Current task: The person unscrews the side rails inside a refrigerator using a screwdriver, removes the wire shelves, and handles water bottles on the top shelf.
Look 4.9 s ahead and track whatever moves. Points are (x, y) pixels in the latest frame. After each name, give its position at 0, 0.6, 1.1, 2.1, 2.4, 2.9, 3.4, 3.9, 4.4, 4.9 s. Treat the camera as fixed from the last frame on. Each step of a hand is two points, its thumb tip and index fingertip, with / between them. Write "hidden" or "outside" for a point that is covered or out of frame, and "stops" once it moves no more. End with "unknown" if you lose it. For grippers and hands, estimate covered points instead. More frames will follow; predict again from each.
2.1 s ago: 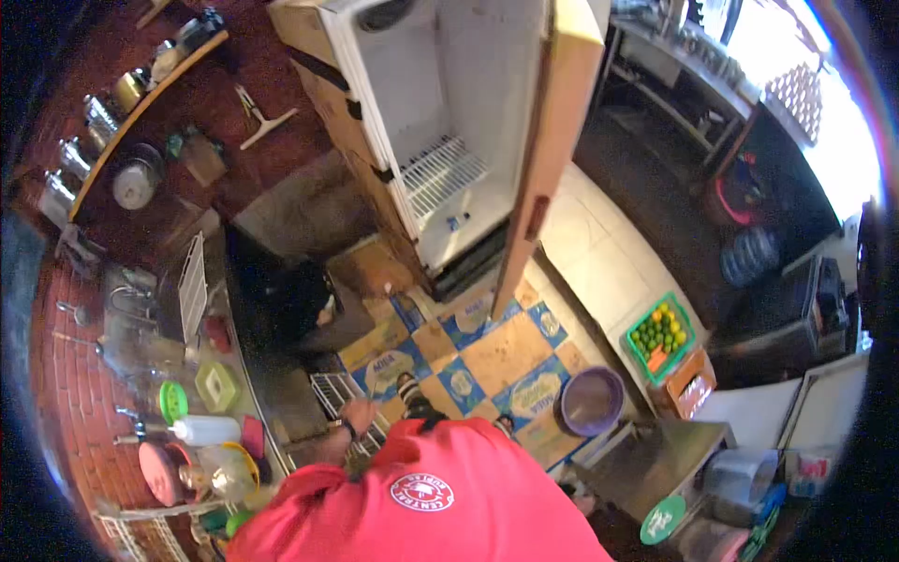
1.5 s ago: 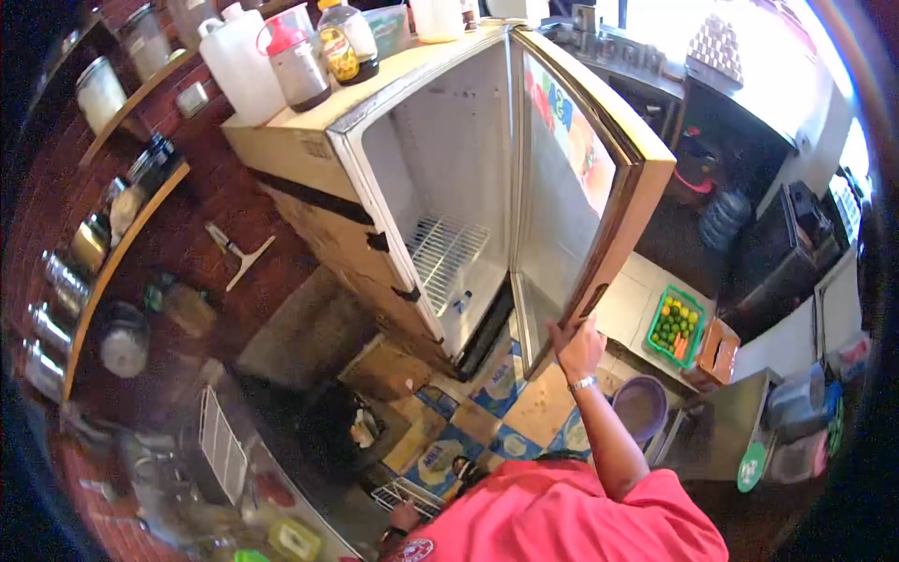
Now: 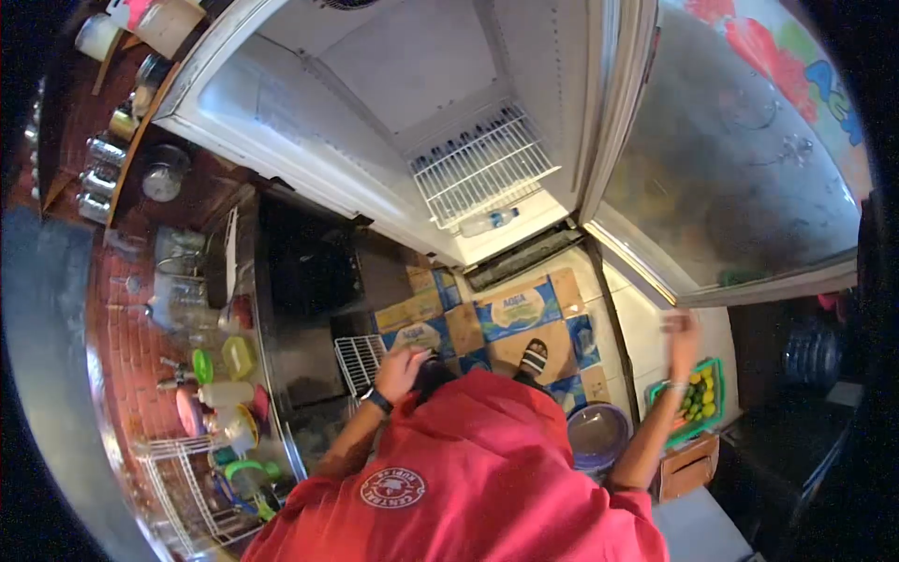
red-handled screwdriver: hidden (485, 319) (420, 245) (373, 132) (366, 113) (363, 99) (360, 99) (358, 106) (355, 98) (372, 103)
left hand: (423, 356)/(423, 352) (448, 284)/(469, 303) (395, 211)/(424, 216) (352, 132)/(361, 127) (349, 121)/(356, 117) (355, 107)/(363, 105) (357, 100)/(364, 96) (371, 180)/(384, 177) (357, 103)/(368, 99) (366, 107)/(369, 104)
right hand: (672, 318)/(676, 309) (492, 341)/(501, 318) (439, 276)/(448, 257) (402, 127)/(401, 125) (397, 96)/(398, 97) (384, 88)/(391, 80) (379, 90)/(387, 94) (381, 106)/(393, 92) (370, 96)/(370, 83) (405, 96)/(390, 84)

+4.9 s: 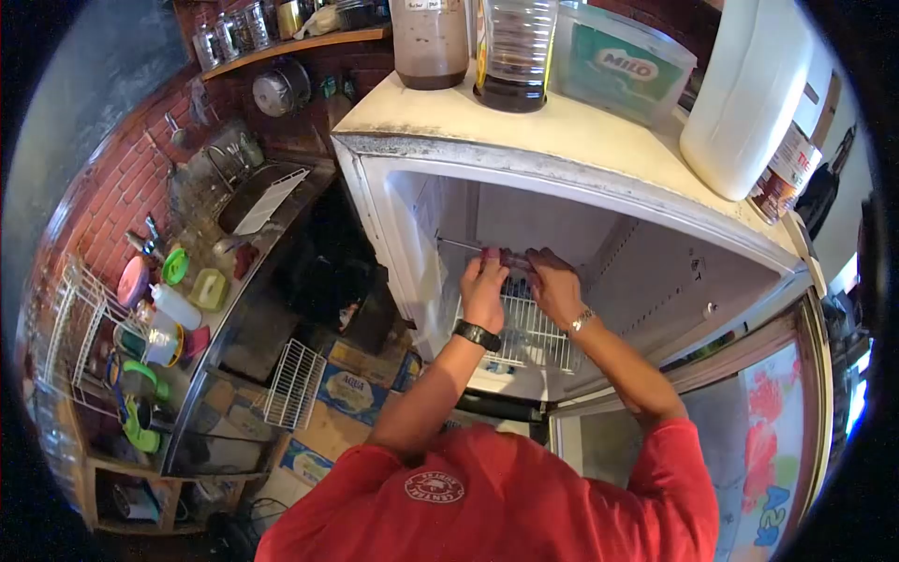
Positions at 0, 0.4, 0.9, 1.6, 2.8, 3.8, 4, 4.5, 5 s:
red-handled screwdriver: (501, 257) (500, 249) (498, 249) (499, 253) (497, 253) (496, 257) (497, 257) (506, 264) (528, 291)
left hand: (494, 255)/(498, 253) (489, 246)/(497, 242) (484, 252)/(486, 247) (500, 250)/(500, 246) (500, 255)/(497, 246) (469, 245)/(470, 236) (466, 246)/(468, 238) (447, 239)/(447, 231) (449, 239)/(467, 232)
right hand: (529, 278)/(527, 257) (522, 259)/(523, 265) (528, 265)/(526, 251) (527, 275)/(535, 258) (528, 267)/(537, 270) (520, 279)/(535, 269) (519, 280)/(536, 266) (521, 293)/(537, 294) (533, 327)/(537, 336)

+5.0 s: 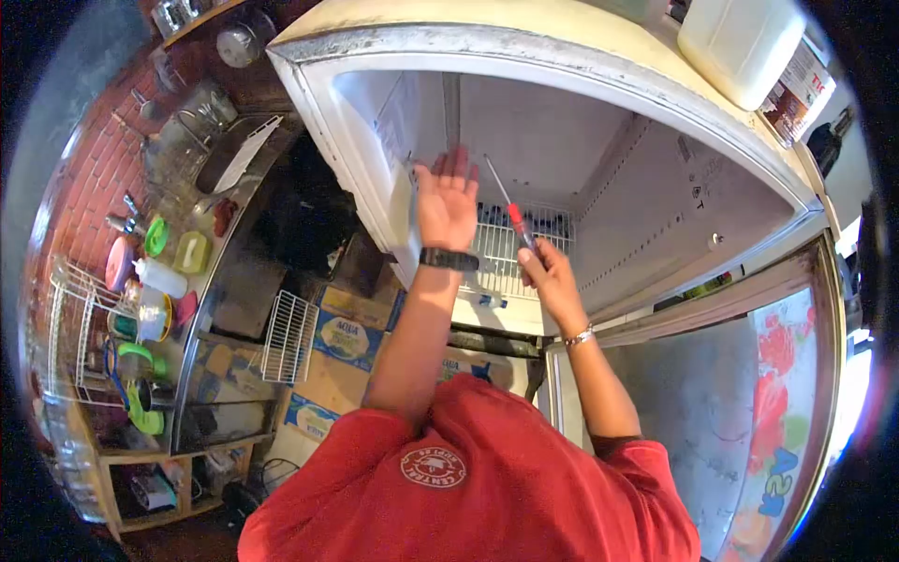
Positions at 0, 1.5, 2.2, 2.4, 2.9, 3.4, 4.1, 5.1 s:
red-handled screwdriver: (514, 214) (494, 277) (487, 444) (518, 477) (569, 493) (506, 529) outside outside
white wire shelf: (513, 256) (513, 256) (513, 256) (513, 256) (523, 258) (497, 364) outside outside
left hand: (423, 160)/(442, 152) (310, 378)/(322, 392) (481, 362)/(497, 360) (487, 315)/(495, 317) (494, 293)/(491, 276) (445, 368)/(455, 346) (493, 558)/(498, 552) outside
right hand: (521, 253)/(526, 264) (503, 260)/(492, 263) (455, 431)/(458, 435) (485, 456)/(493, 460) (532, 480)/(541, 485) (487, 532)/(485, 536) outside outside

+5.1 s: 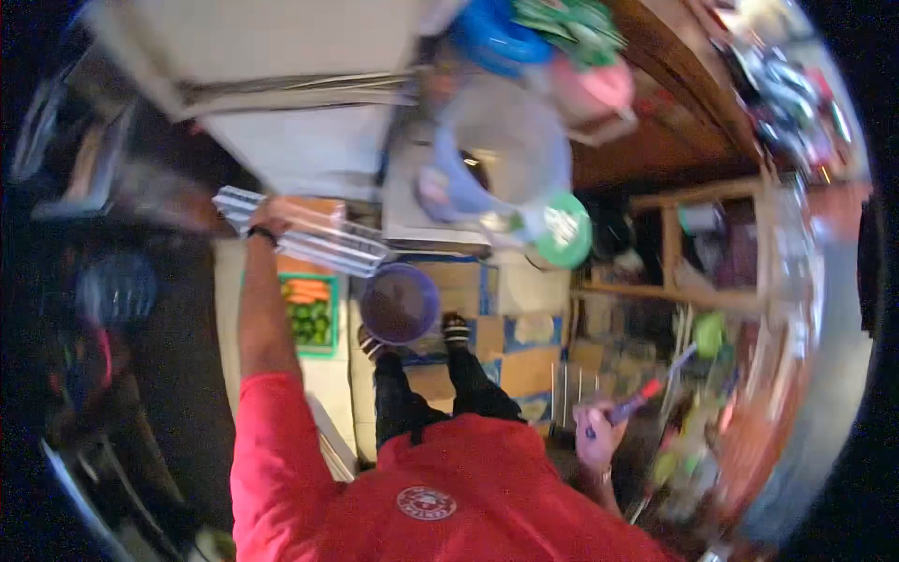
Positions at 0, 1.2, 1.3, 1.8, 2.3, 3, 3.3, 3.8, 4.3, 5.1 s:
red-handled screwdriver: (646, 393) (617, 212) (632, 212) (579, 394) outside outside outside outside stops
left hand: (278, 196)/(279, 200) (430, 491)/(430, 491) (450, 499)/(452, 499) (520, 509)/(502, 502) outside outside outside outside stops
right hand: (592, 415)/(597, 413) (589, 239)/(584, 234) (603, 237)/(599, 232) (573, 408)/(571, 397) outside outside outside outside outside outside

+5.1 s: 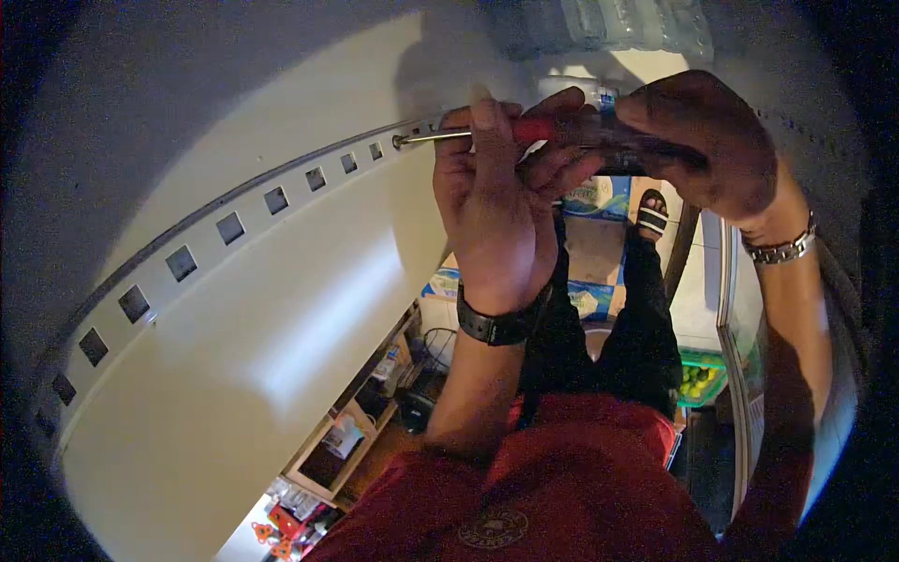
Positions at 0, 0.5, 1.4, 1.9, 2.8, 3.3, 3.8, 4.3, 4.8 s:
red-handled screwdriver: (545, 131) (539, 132) (558, 126) (538, 127) (542, 134) (549, 130) (525, 107) (548, 121) (566, 130)
left hand: (474, 112)/(522, 107) (454, 111)/(510, 97) (454, 111)/(484, 89) (453, 106)/(499, 68) (467, 131)/(529, 108) (468, 119)/(538, 90) (453, 112)/(500, 85) (527, 118)/(560, 96) (467, 124)/(508, 92)
right hand: (650, 174)/(621, 111) (609, 169)/(616, 116) (612, 149)/(619, 178) (614, 150)/(584, 92) (649, 151)/(643, 90) (630, 163)/(623, 95) (623, 127)/(607, 67) (640, 149)/(627, 82) (668, 158)/(682, 141)

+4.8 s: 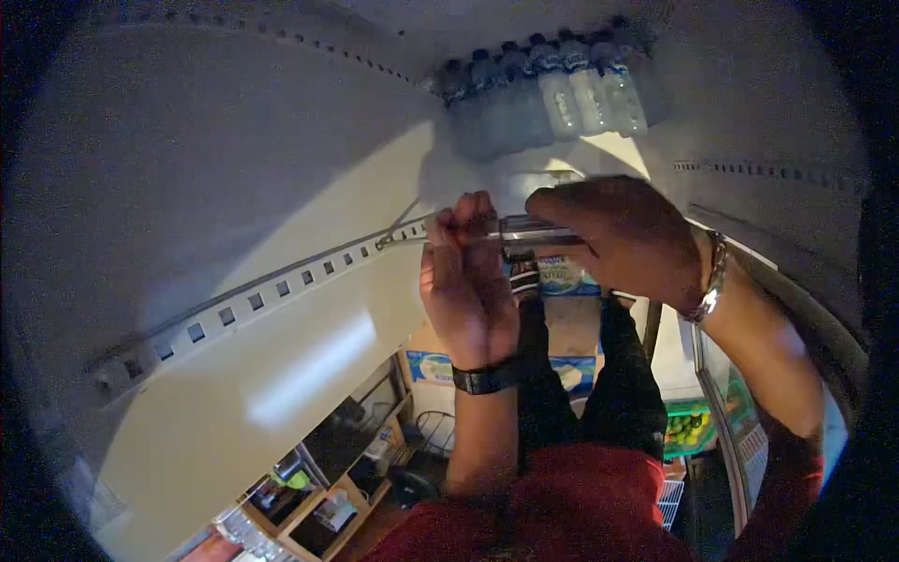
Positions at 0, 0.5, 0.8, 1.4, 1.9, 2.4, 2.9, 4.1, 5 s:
red-handled screwdriver: (485, 232) (501, 223) (498, 210) (505, 206) (514, 211) (502, 222) (504, 220) (546, 223) (598, 443)
left hand: (431, 233)/(453, 213) (462, 222)/(487, 206) (472, 221)/(488, 197) (475, 214)/(494, 197) (475, 210)/(488, 186) (473, 220)/(490, 196) (476, 227)/(490, 201) (403, 228)/(407, 210) (571, 435)/(577, 425)
right hand: (547, 237)/(566, 223) (541, 237)/(558, 215) (536, 222)/(545, 194) (555, 210)/(554, 187) (556, 230)/(566, 190) (561, 225)/(577, 225) (550, 227)/(570, 220) (584, 258)/(590, 226) (591, 454)/(600, 448)

